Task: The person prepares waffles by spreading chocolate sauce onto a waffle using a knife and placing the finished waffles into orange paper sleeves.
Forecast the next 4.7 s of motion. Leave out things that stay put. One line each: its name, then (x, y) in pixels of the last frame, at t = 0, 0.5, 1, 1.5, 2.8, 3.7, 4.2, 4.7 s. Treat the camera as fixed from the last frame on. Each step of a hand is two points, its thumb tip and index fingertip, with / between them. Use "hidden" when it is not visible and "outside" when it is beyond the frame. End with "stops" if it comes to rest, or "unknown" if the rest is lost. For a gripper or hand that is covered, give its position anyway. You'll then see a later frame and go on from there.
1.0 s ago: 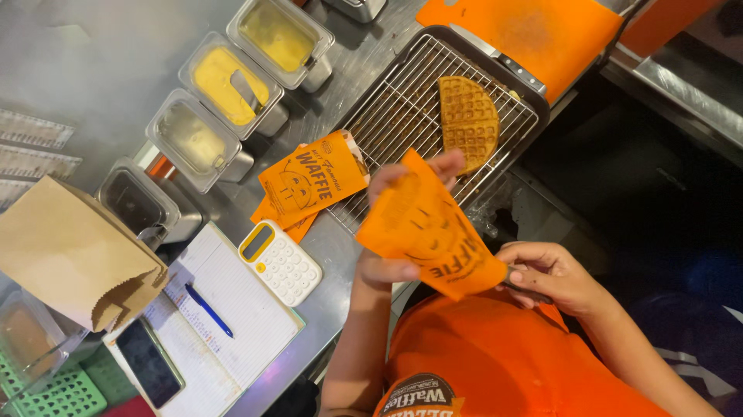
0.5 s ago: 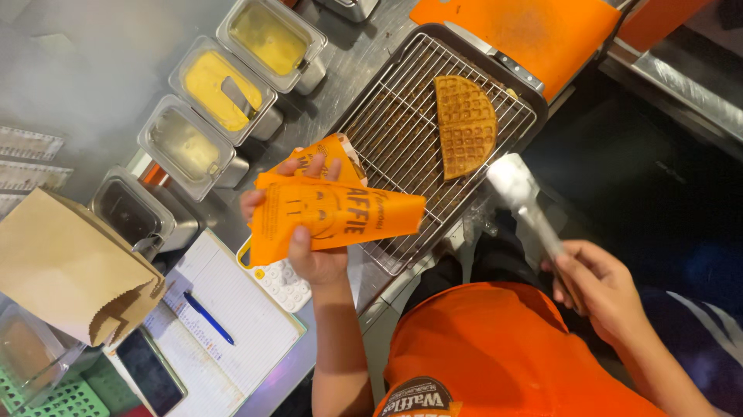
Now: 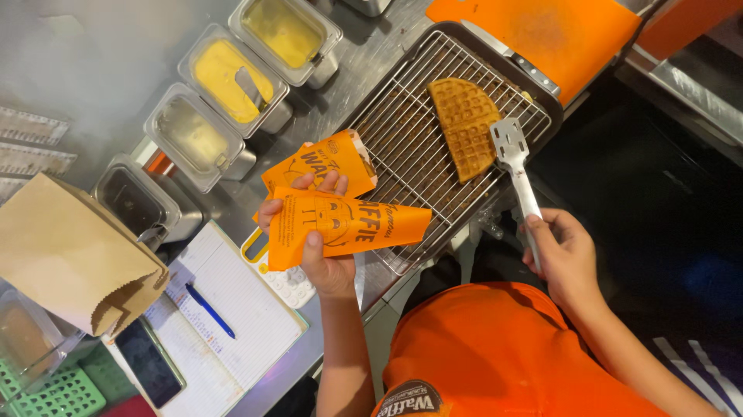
metal tongs: (522, 189) (484, 146) (458, 134) (436, 210) (446, 121) (358, 162) stops
folded half-round waffle: (464, 127) (429, 101) (432, 118) (378, 224) hidden (389, 170) hidden hidden
orange paper waffle sleeve: (342, 226) (333, 237) (332, 239) (248, 232) (316, 173) (402, 177) (281, 299) outside
orange paper sleeve with waffle inside: (325, 166) (325, 166) (325, 166) (325, 166) hidden (384, 158) (259, 289) outside
brown paper bag: (75, 255) (75, 255) (75, 255) (75, 255) (75, 255) (75, 255) (75, 255) (77, 343)
left hand: (316, 230)/(279, 201) (306, 241)/(271, 215) (307, 244)/(274, 217) (191, 281)/(162, 233) (292, 188)/(263, 172) (402, 196)/(367, 159) (303, 299)/(259, 284) outside
right hand: (531, 217)/(526, 218) (514, 190)/(522, 182) (487, 163)/(498, 145) (486, 221)/(482, 225) (485, 131)/(484, 118) (414, 202)/(396, 131) (336, 233)/(306, 204) (79, 306)/(70, 292)

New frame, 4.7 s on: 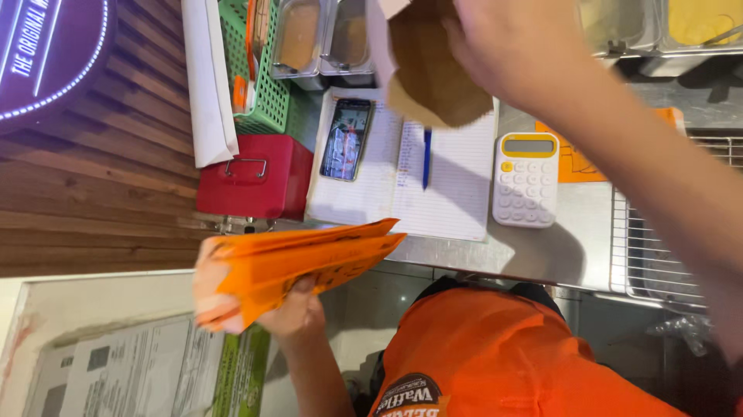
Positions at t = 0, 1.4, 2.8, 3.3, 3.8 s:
orange paper waffle sleeve: (296, 272) (396, 157) hidden hidden hidden
orange paper sleeve with waffle inside: (296, 243) (371, 106) hidden hidden hidden
brown paper bag: (430, 60) (450, 210) outside hidden hidden
left hand: (309, 274)/(262, 250) (395, 180)/(375, 130) outside unknown
right hand: (457, 30)/(468, 10) (478, 203)/(448, 178) (650, 227)/(627, 200) (648, 242)/(629, 226) (594, 154)/(607, 134)

